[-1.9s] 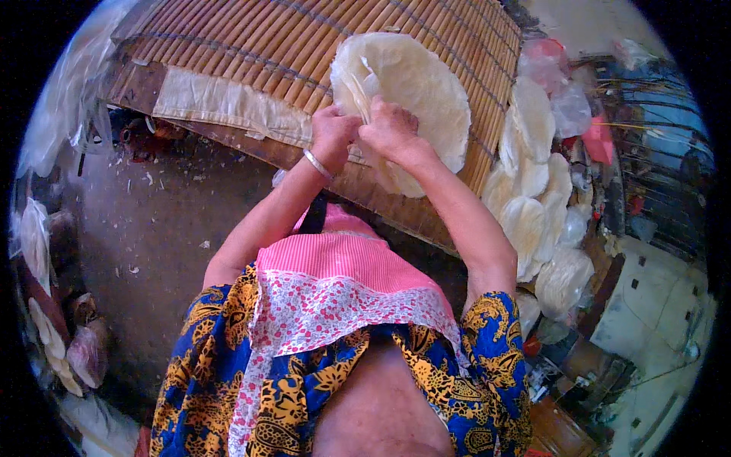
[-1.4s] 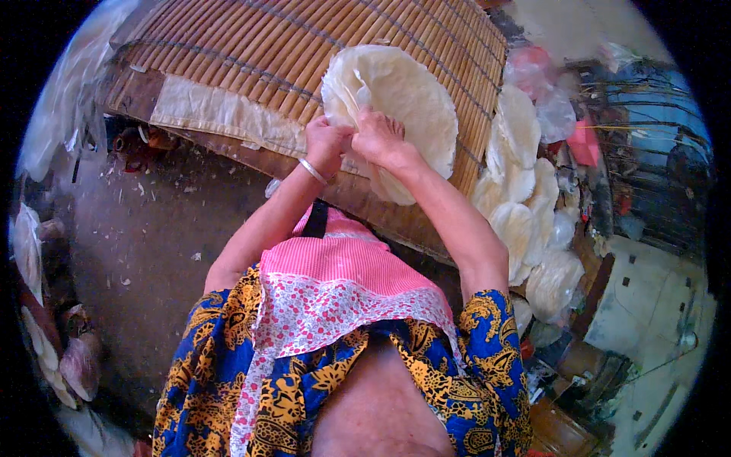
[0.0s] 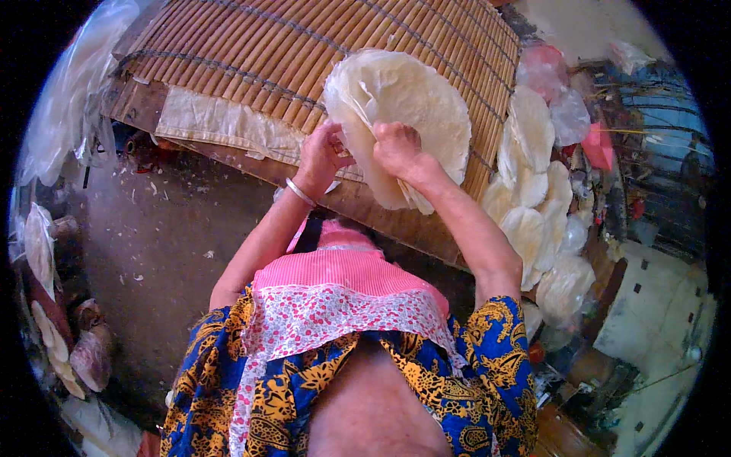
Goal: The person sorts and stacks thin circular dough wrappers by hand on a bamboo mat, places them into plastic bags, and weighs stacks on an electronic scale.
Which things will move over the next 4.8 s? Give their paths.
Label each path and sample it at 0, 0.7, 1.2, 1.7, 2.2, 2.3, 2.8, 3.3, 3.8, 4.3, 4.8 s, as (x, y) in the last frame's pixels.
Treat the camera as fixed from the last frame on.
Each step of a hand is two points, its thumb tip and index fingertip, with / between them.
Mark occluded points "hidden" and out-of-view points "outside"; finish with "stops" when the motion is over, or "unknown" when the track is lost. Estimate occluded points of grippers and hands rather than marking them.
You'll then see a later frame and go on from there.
stack of round dough wrappers: (400, 123) (421, 125) (534, 114) (410, 125) (411, 131) (417, 133) (401, 135) (346, 167) (351, 172) (359, 165) (356, 164)
left hand: (343, 132)/(351, 129) (345, 140)/(342, 132) (315, 145)/(314, 138) (347, 138)/(352, 136) (335, 137)/(322, 114) (335, 141)/(322, 127) (289, 146)/(309, 138) (284, 168)/(288, 156) (287, 170)/(293, 160) (295, 187)/(299, 161) (289, 178)/(297, 162)
right hand: (379, 142)/(379, 141) (440, 120)/(444, 109) (595, 114)/(595, 101) (355, 152)/(366, 147) (354, 150)/(361, 132) (374, 129)/(375, 107) (482, 168)/(482, 151) (412, 189)/(404, 193) (420, 201)/(417, 202) (316, 223)/(329, 196) (325, 201)/(327, 192)

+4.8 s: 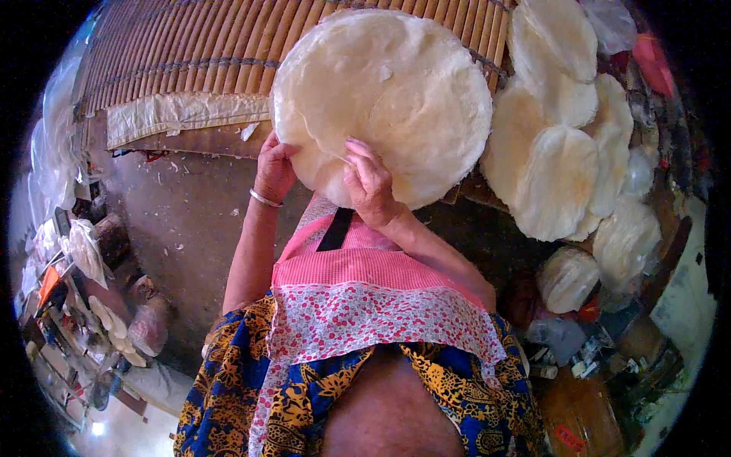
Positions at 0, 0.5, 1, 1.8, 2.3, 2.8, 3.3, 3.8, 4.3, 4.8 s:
stack of round dough wrappers: (382, 107) (391, 107) (392, 110) (393, 106) (393, 104) (396, 111) (400, 94) (448, 128) (572, 176) (658, 230)
torn dough wrapper: hidden hidden hidden hidden hidden (354, 63) (232, 22) (206, 20) stops
left hand: (294, 148)/(300, 122) (314, 134)/(287, 112) (299, 130)/(279, 114) (292, 118)/(295, 120) (291, 111)/(299, 114) (304, 113)/(302, 108) (297, 113)/(291, 113) (329, 149)/(325, 124) (585, 156)/(568, 100) (693, 201)/(690, 168)
right hand: (350, 169)/(349, 156) (355, 158)/(351, 148) (323, 169)/(320, 153) (313, 169)/(321, 149) (316, 158)/(313, 142) (383, 82)/(383, 86) (169, 116)/(152, 96) (469, 161)/(469, 169) (520, 188)/(504, 179) (629, 214)/(627, 208)

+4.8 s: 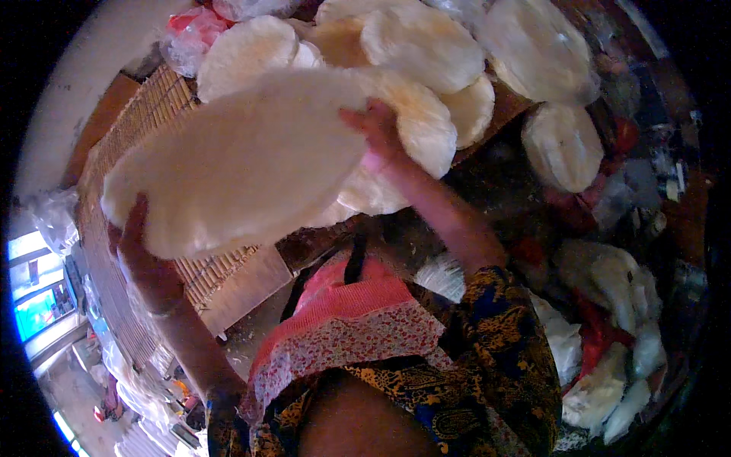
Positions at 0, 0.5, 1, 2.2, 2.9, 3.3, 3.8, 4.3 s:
stack of round dough wrappers: (242, 162) (358, 69) outside (448, 94) (432, 104) stops
left hand: (138, 210)/(136, 191) (234, 75)/(229, 44) outside (396, 119)/(394, 111) (304, 216)/(303, 218) (302, 358)/(298, 358) (324, 407)/(322, 408) (320, 417)/(319, 418)
right hand: (340, 115)/(343, 109) (479, 47)/(479, 27) outside (483, 133)/(483, 131) (441, 201)/(438, 204) (290, 265)/(288, 264) (202, 329)/(187, 331) (176, 319)/(175, 311)

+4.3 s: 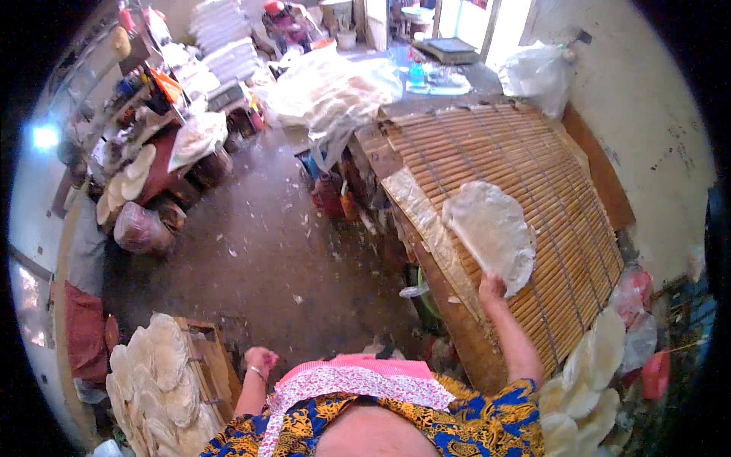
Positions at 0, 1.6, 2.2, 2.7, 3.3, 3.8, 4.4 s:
torn dough wrapper: (491, 234) (373, 145) (385, 94) (464, 78) (454, 113) hidden hidden
clear plastic bag of wrapper scraps: (333, 94) (378, 112) (391, 104) (412, 100) (420, 94) (421, 92) (434, 142)
left hand: (268, 353)/(266, 351) (337, 125)/(348, 112) (403, 32)/(399, 31) (443, 23)/(440, 24) (425, 19)/(429, 18) (421, 48)/(426, 45) (384, 127)/(401, 128)
right hand: (483, 274)/(486, 275) (383, 118)/(387, 126) (392, 63)/(399, 68) (452, 33)/(461, 36) (467, 67)/(472, 66) (464, 92)/(468, 89) (442, 212)/(449, 208)

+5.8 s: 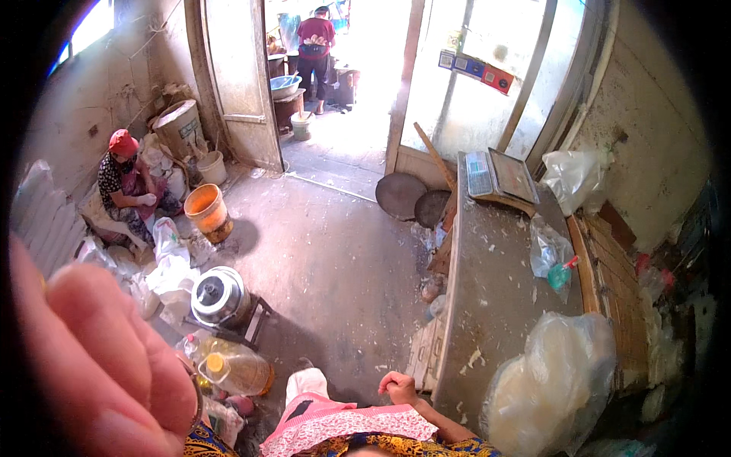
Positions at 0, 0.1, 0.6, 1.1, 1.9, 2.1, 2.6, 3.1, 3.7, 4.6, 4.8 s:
right hand: (390, 383)/(383, 385) (368, 354)/(361, 357) (377, 327)/(378, 329) (386, 216)/(386, 215) (340, 192)/(338, 191) (339, 185)/(336, 184) (356, 130)/(355, 130) (354, 118)/(353, 118) (358, 113)/(357, 113) (369, 100)/(370, 101) (366, 100)/(367, 102)

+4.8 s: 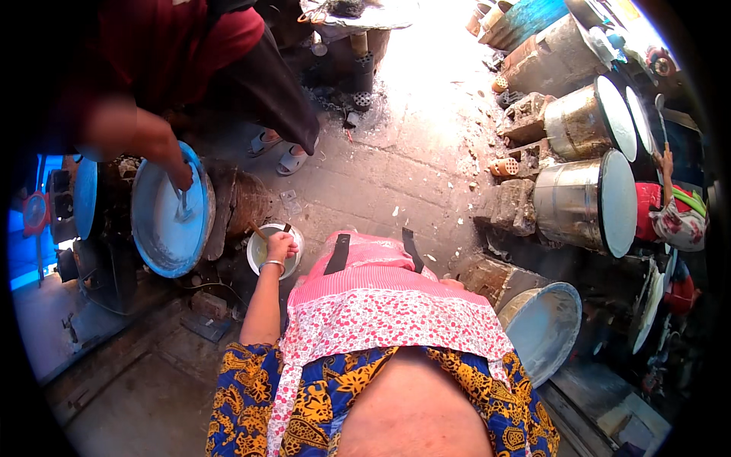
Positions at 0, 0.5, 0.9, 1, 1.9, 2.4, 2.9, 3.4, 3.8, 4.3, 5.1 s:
left hand: (292, 240)/(294, 240) (302, 207)/(302, 208) (313, 172)/(313, 172) (313, 153)/(314, 154) (327, 41)/(328, 43) outside outside outside outside outside outside
right hand: (437, 285)/(440, 286) (458, 199)/(459, 204) (430, 66)/(431, 69) (415, 52)/(415, 56) outside outside outside outside outside outside outside

